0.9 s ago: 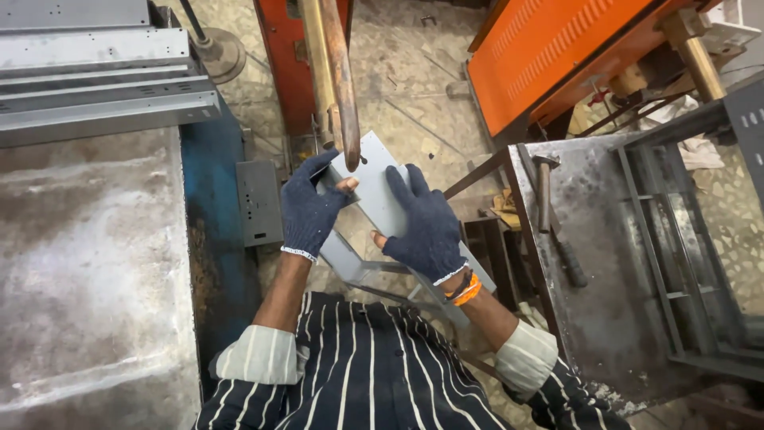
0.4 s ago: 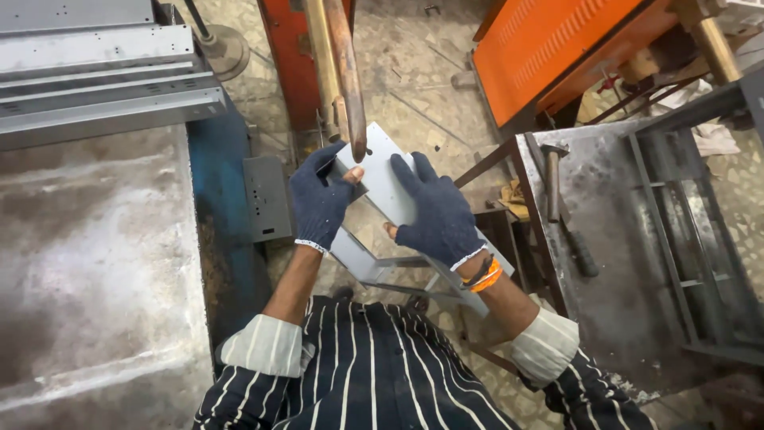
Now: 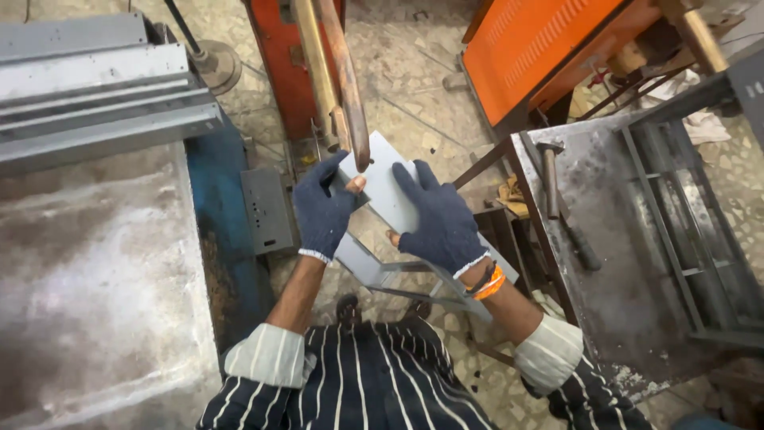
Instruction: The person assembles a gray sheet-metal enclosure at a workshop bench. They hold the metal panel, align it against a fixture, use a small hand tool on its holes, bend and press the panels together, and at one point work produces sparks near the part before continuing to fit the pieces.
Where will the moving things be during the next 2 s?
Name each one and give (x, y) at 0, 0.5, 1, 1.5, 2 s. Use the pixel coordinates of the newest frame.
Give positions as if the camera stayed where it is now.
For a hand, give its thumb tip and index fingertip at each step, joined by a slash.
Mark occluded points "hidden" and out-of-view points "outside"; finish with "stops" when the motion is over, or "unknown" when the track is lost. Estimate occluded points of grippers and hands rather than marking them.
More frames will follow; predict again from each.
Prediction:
left hand: (364, 179)/(345, 153) (365, 178)/(348, 155) (367, 181)/(347, 157) (360, 183)/(303, 140) (344, 175)/(343, 148)

